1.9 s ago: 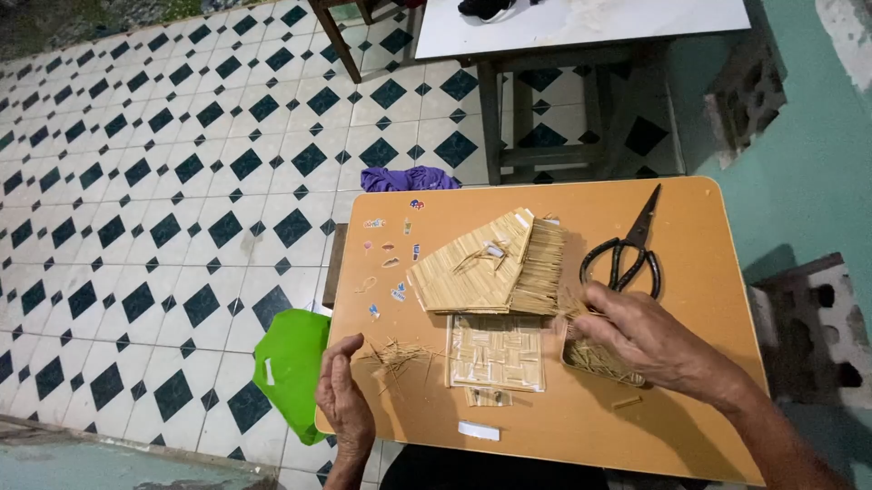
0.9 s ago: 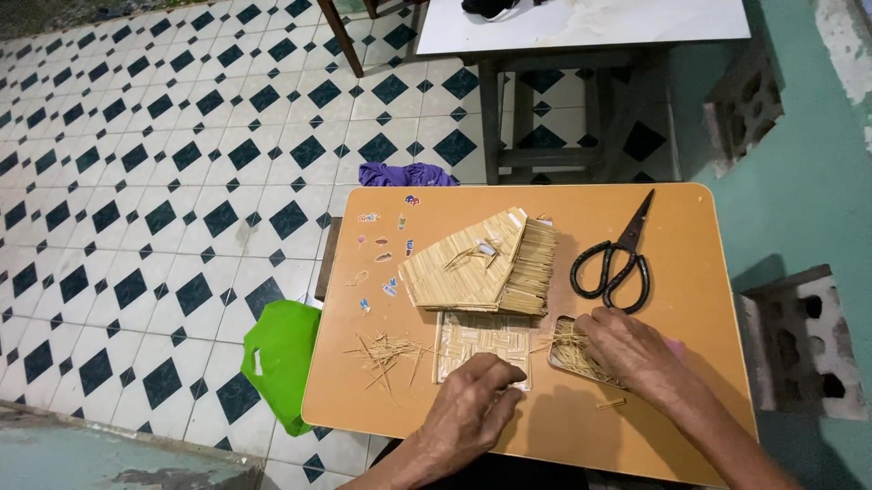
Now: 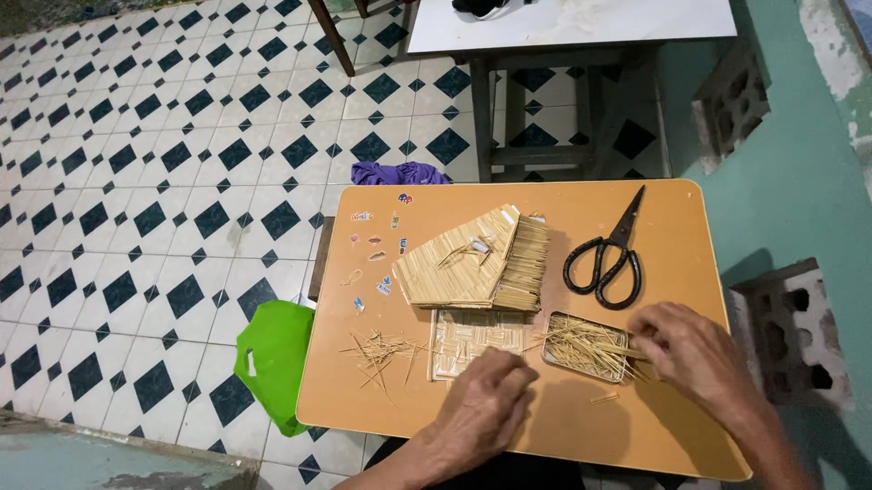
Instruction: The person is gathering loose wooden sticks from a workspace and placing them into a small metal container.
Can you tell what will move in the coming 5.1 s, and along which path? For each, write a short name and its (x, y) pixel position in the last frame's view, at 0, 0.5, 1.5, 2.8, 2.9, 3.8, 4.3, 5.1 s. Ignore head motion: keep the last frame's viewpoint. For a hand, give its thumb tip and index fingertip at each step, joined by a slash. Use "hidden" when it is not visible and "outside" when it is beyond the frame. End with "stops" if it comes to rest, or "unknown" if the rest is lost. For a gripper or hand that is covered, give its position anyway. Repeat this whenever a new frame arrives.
left hand: (531, 391)/(532, 373) (575, 404)/(578, 360) (577, 432)/(573, 430) (566, 425)/(565, 433) (565, 406)/(566, 417) (566, 411)/(561, 412) (561, 406)/(561, 402) (560, 392)/(562, 363)
right hand: (638, 348)/(635, 334) (613, 374)/(614, 334) (557, 342)/(539, 323) (576, 339)/(575, 333) (580, 336)/(579, 331) (618, 343)/(609, 332) (583, 340)/(588, 327) (633, 383)/(642, 345)

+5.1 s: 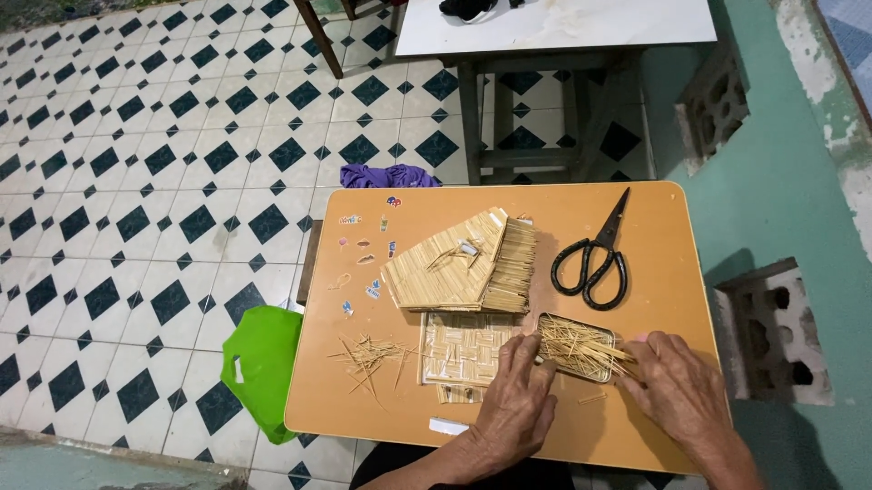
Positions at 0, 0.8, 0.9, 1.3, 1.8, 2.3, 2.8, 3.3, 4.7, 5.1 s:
right hand: (621, 383)/(628, 345) (640, 369)/(616, 351) (641, 369)/(616, 347) (568, 381)/(576, 343) (570, 373)/(572, 347) (579, 348)/(582, 337) (557, 337)/(565, 327) (571, 336)/(572, 330) (582, 365)/(586, 340) (569, 378)/(563, 317)

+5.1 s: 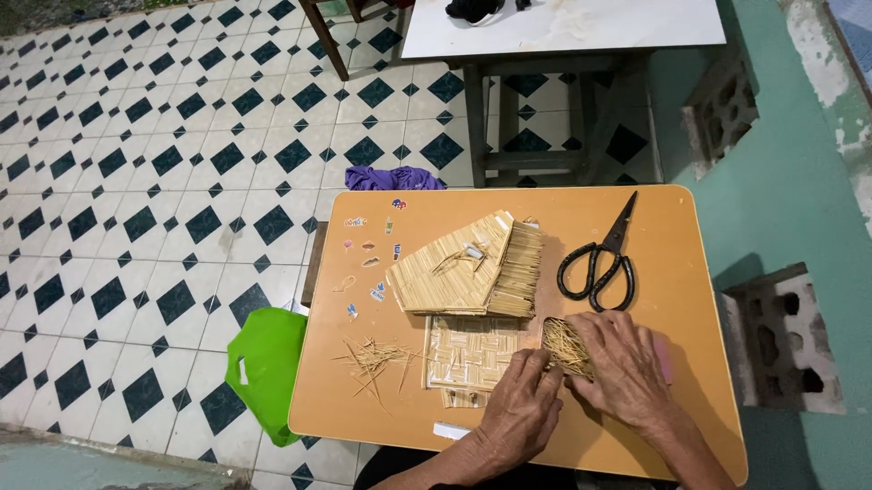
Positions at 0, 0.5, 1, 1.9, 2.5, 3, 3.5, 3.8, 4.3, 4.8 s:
small metal tin of sticks: (580, 350) (610, 336) (678, 329) (680, 317) stops
short stray wooden stick: (599, 405) (599, 405) (599, 405) (599, 405) (599, 405) (597, 402) (700, 319) (690, 298) (668, 273) (659, 274)
left hand: (559, 396)/(560, 364) (580, 419)/(588, 393) outside/(612, 483) outside/(604, 485) outside outside outside outside outside/(594, 485) unknown
right hand: (575, 382)/(569, 320) (599, 362)/(610, 305) (664, 365)/(681, 298) (671, 348)/(673, 290) (609, 413)/(604, 393) (604, 405)/(608, 404) (700, 322)/(703, 314) (701, 315)/(698, 298) (683, 280)/(673, 265) (688, 279)/(674, 263)

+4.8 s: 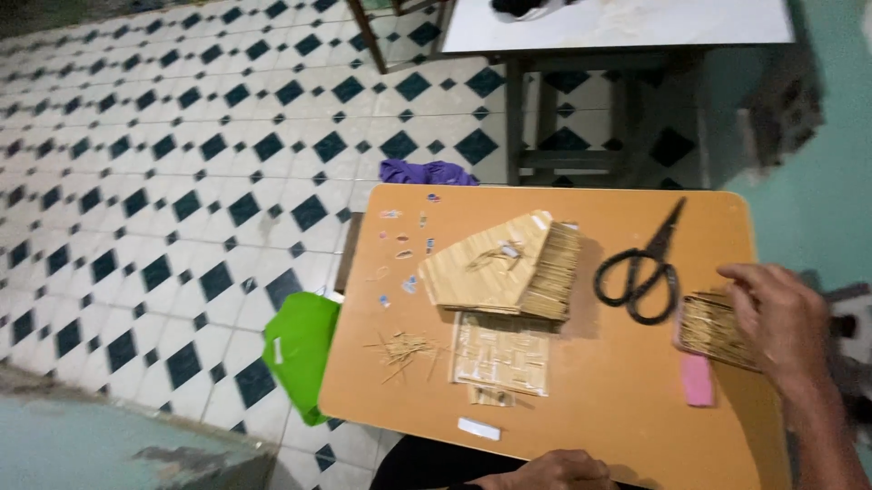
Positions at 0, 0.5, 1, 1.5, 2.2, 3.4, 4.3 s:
right hand: (734, 291)/(720, 273) (591, 368)/(586, 343) (567, 382)/(562, 358) (570, 383)/(565, 365) (569, 383)/(564, 370) (547, 393)/(541, 383) (546, 393)/(539, 385)

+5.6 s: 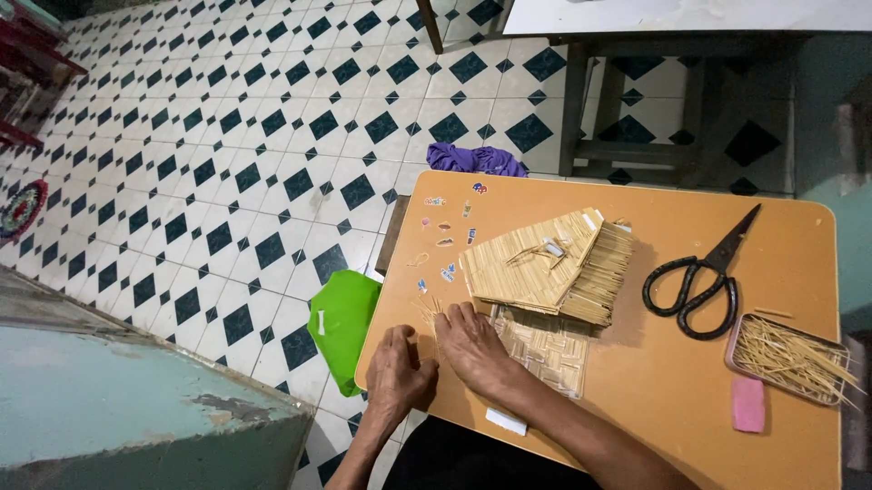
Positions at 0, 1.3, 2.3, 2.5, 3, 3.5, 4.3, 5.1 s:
small bunch of wooden sticks: hidden hidden hidden hidden hidden (424, 314) (424, 309) (778, 311)
left hand: (430, 361)/(415, 335) (405, 342)/(406, 333) (417, 335)/(420, 322) (413, 332)/(416, 321) (400, 338)/(407, 328) (402, 339)/(404, 329) (403, 338)/(405, 330) (412, 335)/(414, 327)
right hand: (465, 346)/(443, 326) (446, 341)/(440, 338) (447, 335)/(440, 316) (443, 327)/(435, 320) (440, 330)/(438, 323) (434, 329)/(443, 324) (431, 325)/(439, 323) (785, 329)/(790, 333)

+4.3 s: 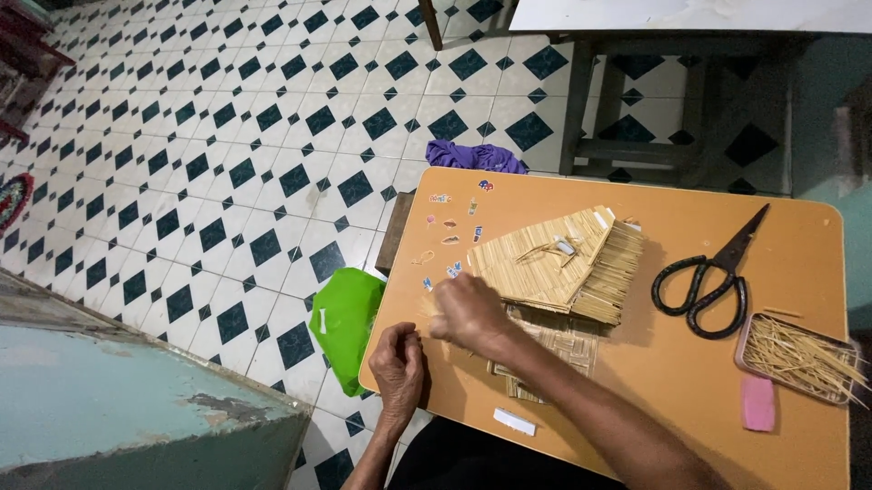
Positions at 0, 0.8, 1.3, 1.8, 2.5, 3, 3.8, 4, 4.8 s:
pile of loose wooden sticks: hidden (452, 336) (452, 336) (452, 336) (452, 336) (447, 334) (439, 330) (439, 337) (441, 364)
small bunch of wooden sticks: (433, 308) (789, 310) (774, 327) (776, 334) hidden hidden hidden hidden hidden
left hand: (410, 337)/(413, 329) (419, 334)/(422, 326) (416, 335)/(421, 326) (418, 335)/(422, 327) (409, 341)/(409, 329) (429, 342)/(423, 316) (397, 341)/(407, 330) (388, 352)/(394, 336) (394, 428)/(410, 430)
right hand: (440, 323)/(449, 322) (796, 328)/(801, 333) (782, 342)/(787, 335) (793, 343)/(787, 340) (610, 349)/(600, 332) (470, 334)/(453, 329) (468, 323)/(447, 313) (459, 329)/(441, 325) (466, 345)/(443, 336)

